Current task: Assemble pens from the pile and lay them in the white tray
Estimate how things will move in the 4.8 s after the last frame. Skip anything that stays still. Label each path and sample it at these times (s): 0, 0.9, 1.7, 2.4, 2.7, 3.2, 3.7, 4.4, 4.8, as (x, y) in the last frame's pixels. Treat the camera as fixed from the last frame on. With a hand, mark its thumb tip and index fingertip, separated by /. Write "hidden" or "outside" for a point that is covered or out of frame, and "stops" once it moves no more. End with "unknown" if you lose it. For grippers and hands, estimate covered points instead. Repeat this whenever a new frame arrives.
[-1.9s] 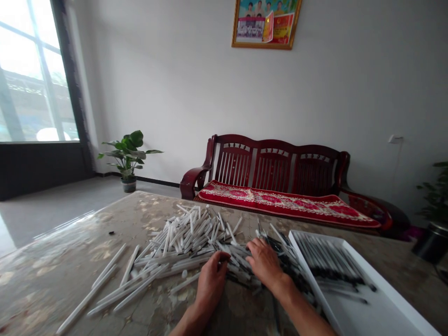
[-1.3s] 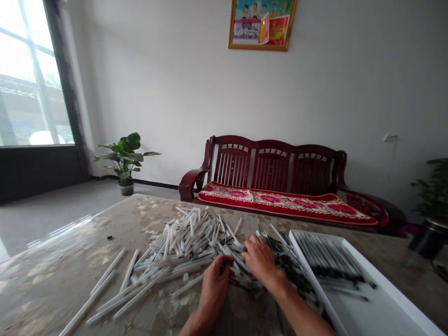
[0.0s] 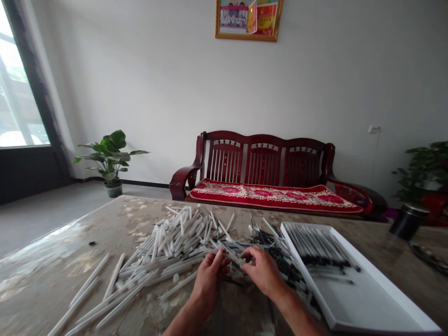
translucent white pen barrel: (223, 249) (213, 254) (222, 249) (215, 254) (216, 252) (218, 254) (220, 254) (223, 252) (227, 257)
thin pen refill: (245, 259) (258, 240) (247, 245) hidden hidden hidden hidden hidden hidden
right hand: (240, 265)/(239, 259) (256, 240)/(256, 242) (256, 249)/(253, 246) (264, 247)/(261, 248) (245, 246)/(245, 247) (241, 251)/(241, 251) (241, 251)/(241, 252) (241, 252)/(239, 254) (245, 251)/(241, 265)

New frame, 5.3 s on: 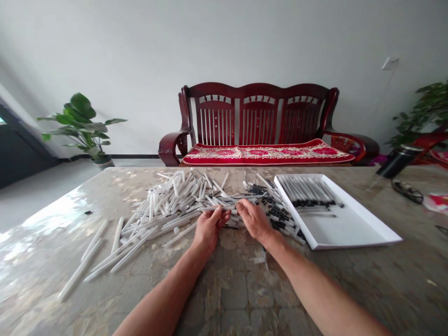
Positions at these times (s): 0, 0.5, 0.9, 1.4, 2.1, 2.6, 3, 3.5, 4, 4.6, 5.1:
translucent white pen barrel: (221, 207) (222, 209) (222, 209) (220, 208) (228, 225) (217, 207) (216, 206) (218, 207) (219, 207) (229, 211) (311, 199)
left hand: (225, 205)/(223, 208) (226, 207)/(224, 208) (226, 207)/(224, 209) (226, 207)/(223, 209) (231, 213)/(234, 224) (216, 203)/(213, 204) (218, 205)/(215, 205) (218, 205)/(215, 205) (223, 207)/(219, 207) (233, 213)/(229, 209) (223, 209)/(221, 209)
right hand: (237, 204)/(235, 213) (237, 205)/(237, 217) (237, 204)/(237, 217) (235, 204)/(237, 218) (239, 200)/(240, 213) (246, 213)/(242, 214) (244, 217)/(241, 215) (241, 207)/(235, 205) (236, 211)/(230, 209) (238, 214)/(234, 215) (315, 198)/(312, 198)

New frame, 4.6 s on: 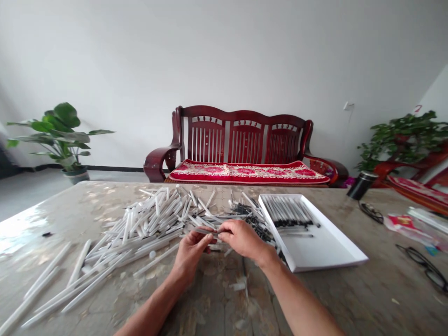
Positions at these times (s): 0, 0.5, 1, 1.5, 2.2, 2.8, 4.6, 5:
translucent white pen barrel: (212, 231) (290, 219) (320, 229) (293, 228) (292, 228) hidden (294, 228) (294, 228)
left hand: (215, 234)/(212, 230) (206, 230)/(204, 229) stops
right hand: (221, 235)/(217, 236) (294, 218)/(292, 218) (321, 233)/(314, 227) (292, 234)/(286, 229) (296, 235)/(285, 229) (300, 244)/(290, 236) (299, 237)/(305, 237) (289, 244)/(282, 241)

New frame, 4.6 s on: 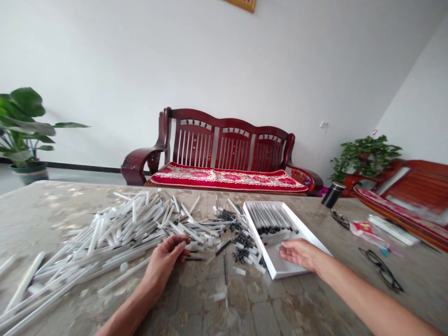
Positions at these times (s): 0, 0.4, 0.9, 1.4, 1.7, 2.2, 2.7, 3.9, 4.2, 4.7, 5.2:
translucent white pen barrel: hidden hidden hidden hidden hidden hidden hidden hidden hidden (187, 235) (164, 241)
white pen with black cap: hidden hidden hidden (290, 237) (302, 246) (280, 233) (274, 244) stops
left hand: (189, 241)/(188, 240) (190, 241)/(187, 240) (189, 241)/(187, 241) (189, 240)/(187, 241) (188, 239)/(186, 239) (184, 242)/(186, 242) (185, 251)/(191, 249) (184, 251)/(191, 248) (177, 246)/(184, 240) (188, 240)/(190, 241) (167, 230)/(168, 236)
right hand: (279, 244)/(284, 243) (270, 251)/(263, 248) (286, 244)/(282, 235) (288, 241)/(285, 230) (303, 245)/(302, 244) (284, 236)/(280, 237) (224, 234)/(221, 234) (225, 231)/(224, 228) (216, 232)/(212, 231) (203, 235)/(202, 237) (199, 257)/(195, 261)

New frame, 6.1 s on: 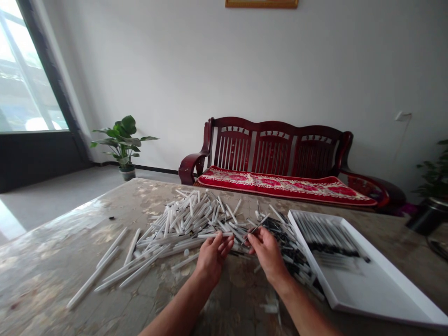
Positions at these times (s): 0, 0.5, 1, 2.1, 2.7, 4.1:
translucent white pen barrel: (216, 236) (223, 240) (230, 239) (224, 239) (223, 239) (227, 240)
left hand: (222, 234)/(221, 235) (229, 239)/(228, 239) (228, 239)/(228, 235) (230, 239)/(229, 239) (229, 238)/(228, 237) (239, 241)/(233, 241)
right hand: (248, 232)/(248, 234) (246, 234)/(246, 235) (245, 240)/(244, 230) (290, 256)/(280, 257) (249, 241)/(247, 236) (249, 240)/(248, 252)

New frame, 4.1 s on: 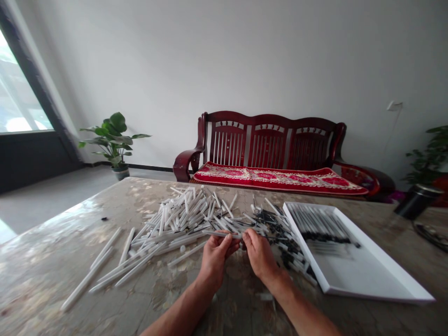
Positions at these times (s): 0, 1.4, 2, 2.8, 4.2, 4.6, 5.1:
translucent white pen barrel: (223, 234) (226, 236) (237, 264) (225, 232) (235, 237) (295, 221) (336, 251)
left hand: (235, 235)/(229, 235) (237, 236)/(232, 237) (243, 244)/(247, 262) (227, 228)/(224, 228) (240, 238)/(239, 237) (238, 238)/(234, 234) (239, 239)/(235, 236)
right hand: (244, 233)/(243, 245) (244, 230)/(245, 246) (247, 231)/(252, 248) (255, 254)/(246, 250) (249, 250)/(246, 248) (287, 228)/(285, 228) (363, 260)/(358, 261)

